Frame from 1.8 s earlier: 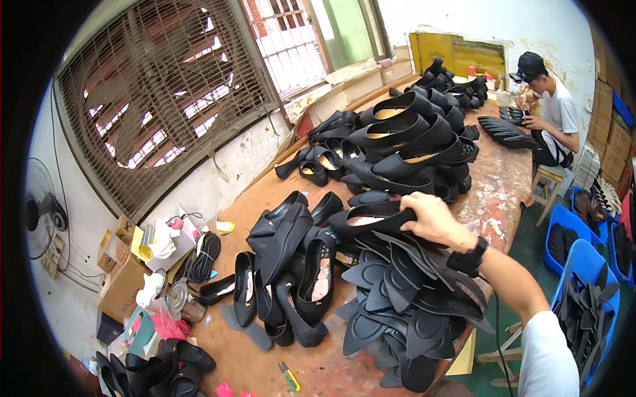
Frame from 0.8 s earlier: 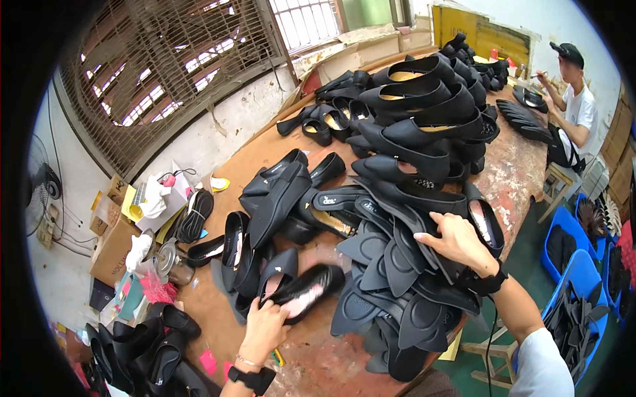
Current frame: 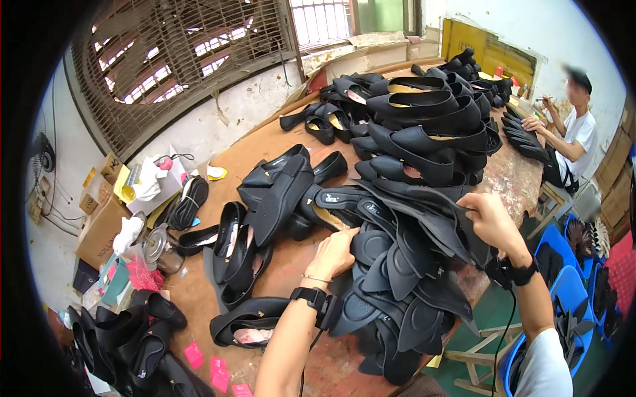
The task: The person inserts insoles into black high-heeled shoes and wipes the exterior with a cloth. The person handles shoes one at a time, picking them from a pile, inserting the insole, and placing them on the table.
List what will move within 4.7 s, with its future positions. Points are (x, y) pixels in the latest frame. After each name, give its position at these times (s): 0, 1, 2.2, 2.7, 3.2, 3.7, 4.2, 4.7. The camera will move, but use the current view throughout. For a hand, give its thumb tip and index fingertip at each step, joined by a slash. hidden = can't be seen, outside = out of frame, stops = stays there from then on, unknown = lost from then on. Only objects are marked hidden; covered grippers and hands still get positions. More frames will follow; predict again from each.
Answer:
black shoe with yellow lining: hidden (312, 326) (311, 341) stops
dark grey insole: hidden (518, 220) outside outside outside hidden hidden hidden
dark grey insole: hidden (498, 278) (405, 258) (384, 312) hidden hidden hidden hidden
white cloth: (128, 233) (128, 233) (128, 233) (128, 233) (128, 233) (141, 228) (151, 236) (151, 229)
left hand: (347, 250)/(353, 233) (348, 391)/(322, 367) outside outside outside outside outside outside
right hand: (472, 215)/(461, 205) (533, 282)/(539, 262) (434, 248)/(429, 233) outside (136, 256)/(143, 238) (140, 230)/(145, 219) (154, 233)/(152, 227) (153, 233)/(151, 225)

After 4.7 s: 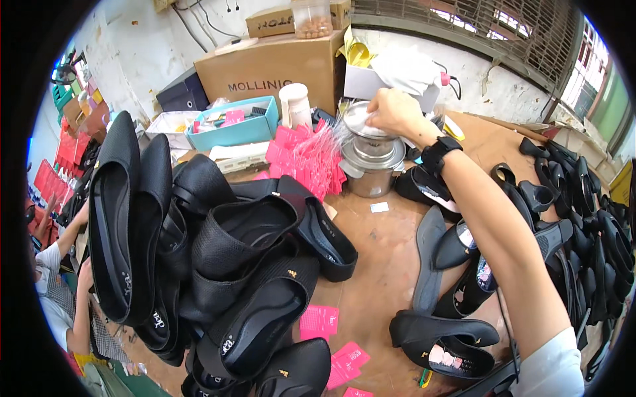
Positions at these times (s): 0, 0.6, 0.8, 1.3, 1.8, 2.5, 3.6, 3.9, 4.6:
white cloth: (366, 121) (458, 110) outside outside outside outside outside outside outside
right hand: (368, 128)/(368, 117) (432, 110)/(437, 98) outside/(455, 386) outside outside outside outside outside outside

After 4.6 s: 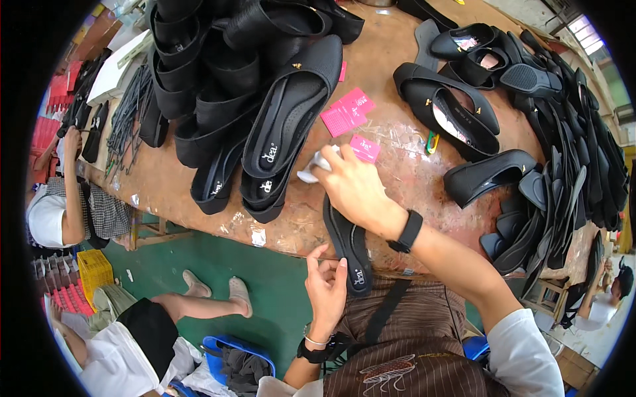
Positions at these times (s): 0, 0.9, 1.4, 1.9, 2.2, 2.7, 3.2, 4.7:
dark grey insole: (347, 233) (350, 219) (340, 213) (379, 228) (409, 279) (416, 304) (460, 252) (464, 239)
white cloth: (316, 169) (463, 47) hidden hidden hidden hidden hidden hidden
pink paper tag: (364, 149) (364, 149) (364, 149) (388, 152) (399, 183) (413, 235) (422, 279) (430, 273)
left hand: (342, 262)/(326, 247) (356, 254)/(352, 233) (358, 247)/(348, 234) (389, 241)/(384, 226) (419, 276)/(402, 276) (393, 281)/(425, 287) (312, 278)/(335, 254) (236, 298)/(202, 303)
right hand: (332, 191)/(323, 179) (470, 47)/(459, 35) outside (453, 90)/(400, 27) (434, 280)/(383, 261) (432, 301)/(414, 266) (448, 272)/(460, 211) (455, 254)/(464, 205)

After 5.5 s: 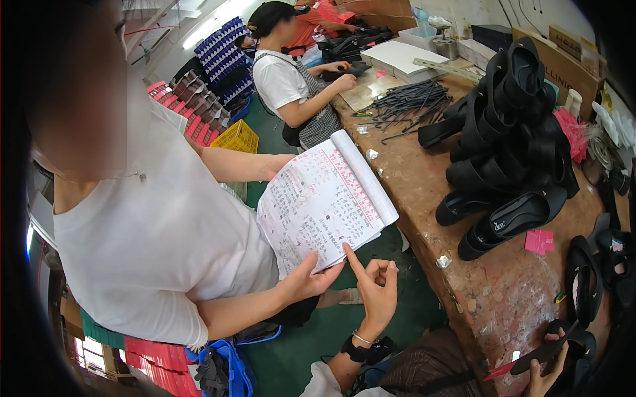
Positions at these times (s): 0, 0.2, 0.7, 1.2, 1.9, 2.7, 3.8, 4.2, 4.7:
dark grey insole: (543, 352) (543, 351) (542, 350) (542, 352) (542, 349) (541, 351) (570, 374) hidden hidden
pink paper tag: (500, 371) (500, 370) (500, 370) (500, 370) (501, 369) (501, 369) (508, 396) outside outside
left hand: (392, 264)/(343, 244) (394, 262)/(345, 245) (390, 267)/(334, 257) (397, 238)/(348, 218) (408, 228)/(355, 214) (410, 231)/(355, 217) (477, 277)/(461, 238) (531, 361)/(555, 349) outside
right hand: (533, 357)/(559, 330) (533, 357)/(560, 330) (532, 355)/(559, 328) (533, 357)/(560, 330) (534, 354)/(559, 328) (534, 355)/(560, 329) (566, 386)/(581, 363) unknown

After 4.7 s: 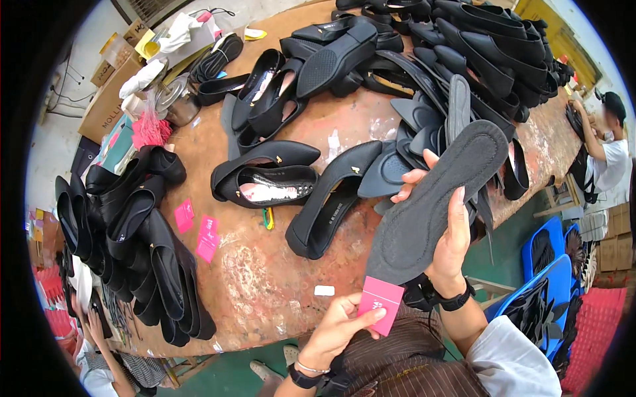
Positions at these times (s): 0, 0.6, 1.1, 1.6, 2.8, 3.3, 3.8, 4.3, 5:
black shoe with yellow lining: (331, 201) (331, 201) (323, 261) (295, 300) (296, 303) (288, 279) (285, 273) stops
dark grey insole: (437, 203) (448, 227) (429, 249) (320, 297) (296, 291) hidden hidden hidden hidden
pink paper tag: (380, 305) (172, 189) stops
left hand: (383, 311)/(388, 304) (249, 238)/(208, 213) (304, 307)/(300, 300) (311, 339)/(246, 320) (294, 309)/(281, 300) (350, 309)/(329, 290) (370, 297)/(365, 299) (364, 293)/(362, 297) (372, 294)/(366, 293)
right hand: (465, 186)/(426, 153) (492, 202)/(442, 175) (452, 245)/(405, 207) (305, 328)/(290, 321) (320, 296)/(303, 298) (320, 220)/(312, 207) (322, 247)/(314, 240) (335, 228)/(321, 210) (337, 229)/(324, 212)

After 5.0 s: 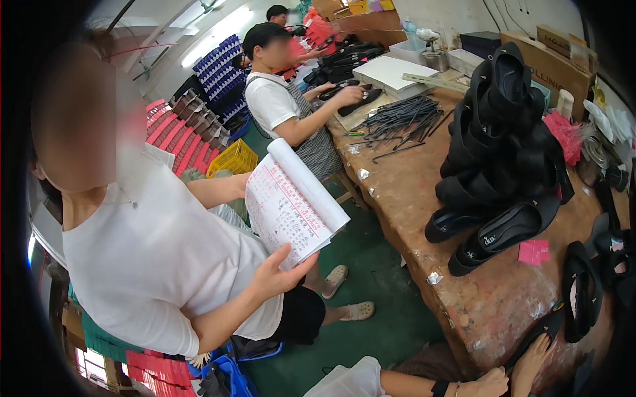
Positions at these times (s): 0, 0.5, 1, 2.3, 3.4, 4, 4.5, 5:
black shoe with pink-patterned lining: (577, 298) (577, 298) (577, 298) (577, 298) (470, 348) (479, 357) (486, 352) (503, 358)
black shoe with yellow lining: (537, 339) (537, 342) (525, 343) (471, 82) stops
dark grey insole: hidden hidden hidden hidden (513, 365) (509, 359) (518, 352) (525, 359)
left hand: outside/(497, 393) (487, 396)/(497, 379) (480, 394)/(493, 378) (541, 125)/(544, 98) (466, 362)/(485, 308) (467, 362)/(493, 316) (481, 357)/(490, 330) (470, 351)/(479, 303)

